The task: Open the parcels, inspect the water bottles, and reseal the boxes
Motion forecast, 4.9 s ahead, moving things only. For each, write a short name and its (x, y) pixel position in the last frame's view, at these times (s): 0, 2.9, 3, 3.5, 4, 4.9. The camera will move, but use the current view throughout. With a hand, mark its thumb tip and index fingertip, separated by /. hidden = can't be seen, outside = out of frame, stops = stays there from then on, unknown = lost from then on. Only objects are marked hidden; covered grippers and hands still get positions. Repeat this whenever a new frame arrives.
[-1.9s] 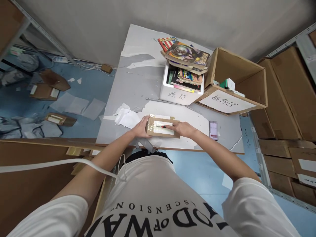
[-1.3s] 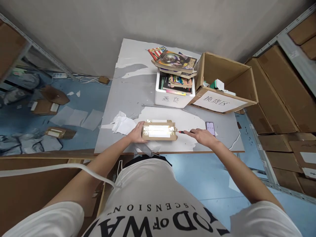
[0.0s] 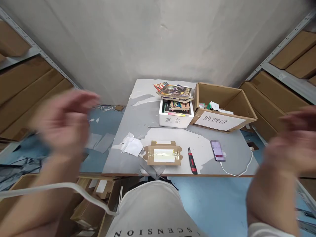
small cardboard box with open flaps: (163, 155) (163, 155) (163, 155) (164, 152) (164, 151) (163, 148)

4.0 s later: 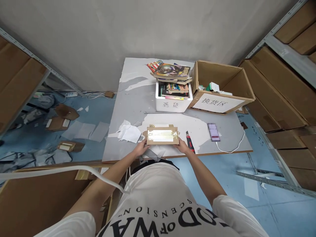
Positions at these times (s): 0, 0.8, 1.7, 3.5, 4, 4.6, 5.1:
small cardboard box with open flaps: (162, 136) (162, 133) (161, 139) (218, 198) (213, 197) (207, 196) hidden
crumpled white wrapping paper: (129, 132) (129, 132) (129, 132) (146, 129) (168, 140) (198, 176) hidden
small white paper slip: hidden hidden hidden (165, 136) (173, 143) hidden hidden
left hand: (151, 146)/(150, 138) (145, 143)/(145, 136) (148, 147)/(149, 137) (145, 133)/(142, 126) (169, 145)/(170, 143) (202, 191)/(194, 168) (193, 164)/(191, 152)
right hand: (173, 146)/(174, 137) (174, 147)/(180, 127) (172, 154)/(182, 132) (220, 205)/(243, 234) unknown

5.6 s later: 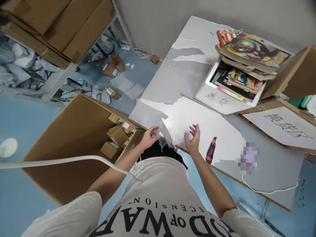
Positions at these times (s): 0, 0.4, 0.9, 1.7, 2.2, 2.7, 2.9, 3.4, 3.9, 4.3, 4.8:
taped cardboard parcel with white label: (118, 135) (118, 135) (118, 135) (116, 136) (118, 136) (114, 138) (99, 137) (118, 125) (178, 135) (187, 131) (188, 130)
left hand: (161, 136)/(160, 128) (131, 143)/(129, 136) (103, 158)/(104, 154) (113, 149)/(115, 151) unknown
right hand: (186, 134)/(197, 124) (146, 132)/(147, 121) (108, 137)/(104, 131) (112, 137)/(112, 133) (114, 133)/(116, 129) (112, 133)/(112, 131) (96, 133)/(97, 129) (111, 144)/(122, 130) (187, 156)/(194, 146) (202, 149)/(207, 142) (201, 147)/(208, 141)

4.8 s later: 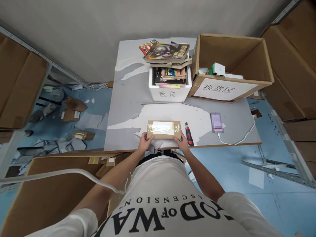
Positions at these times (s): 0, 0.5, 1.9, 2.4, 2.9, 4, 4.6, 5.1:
left hand: (154, 136)/(150, 134) (151, 140)/(151, 132) (150, 144)/(151, 140) (148, 134)/(147, 141) (147, 142)/(147, 137) (149, 146)/(150, 140) (151, 133)/(148, 134) (157, 141)/(162, 139)
right hand: (175, 138)/(180, 130) (175, 139)/(179, 128) (174, 143)/(176, 136) (176, 133)/(179, 137) (178, 143)/(180, 135) (176, 144)/(178, 136) (175, 131)/(179, 134) (185, 136)/(190, 132)

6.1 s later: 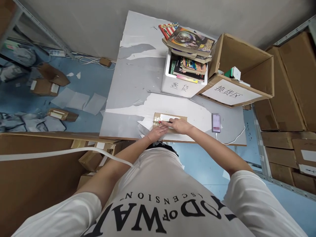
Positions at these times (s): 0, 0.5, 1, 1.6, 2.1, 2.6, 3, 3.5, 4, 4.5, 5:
red and black utility knife: (168, 122) (173, 124) (195, 129) (195, 132) (198, 131) (202, 130) (205, 135) (205, 138) (209, 136) (202, 129) (206, 135)
left hand: (165, 133)/(169, 131) (165, 133)/(169, 132) (166, 133)/(169, 131) (167, 133)/(170, 122) (169, 133)/(170, 115) (169, 134)/(169, 115) (169, 133)/(169, 115) (168, 133)/(169, 115) (170, 134)/(170, 114) (154, 117)/(152, 110) (159, 119)/(158, 116)
right hand: (172, 126)/(162, 123) (181, 127)/(169, 124) (206, 133)/(192, 128) (196, 136)/(198, 129) (194, 134)/(195, 127) (194, 135)/(193, 128) (196, 141)/(193, 133) (196, 144)/(192, 136) (202, 140)/(205, 134) (194, 135)/(197, 129) (189, 125)/(189, 121)

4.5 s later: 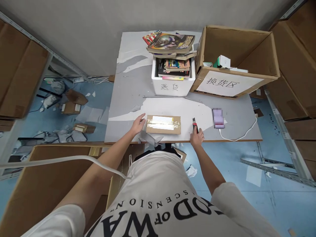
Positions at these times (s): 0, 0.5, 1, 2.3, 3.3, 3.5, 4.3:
red and black utility knife: (195, 126) (192, 131) (192, 131) (192, 131) (190, 122) (187, 123) (189, 129)
taped cardboard parcel with white label: (163, 124) (165, 121) (167, 118) (166, 115) (165, 119) stops
left hand: (146, 119)/(145, 114) (149, 121)/(150, 119) (161, 134)/(159, 132) (150, 115)/(149, 115) (167, 131)/(164, 110) stops
right hand: (193, 134)/(195, 127) (182, 123)/(183, 119) (174, 105)/(175, 102) (183, 112)/(179, 116) (191, 127)/(194, 121) (188, 128)/(189, 121) (193, 136)/(190, 128)

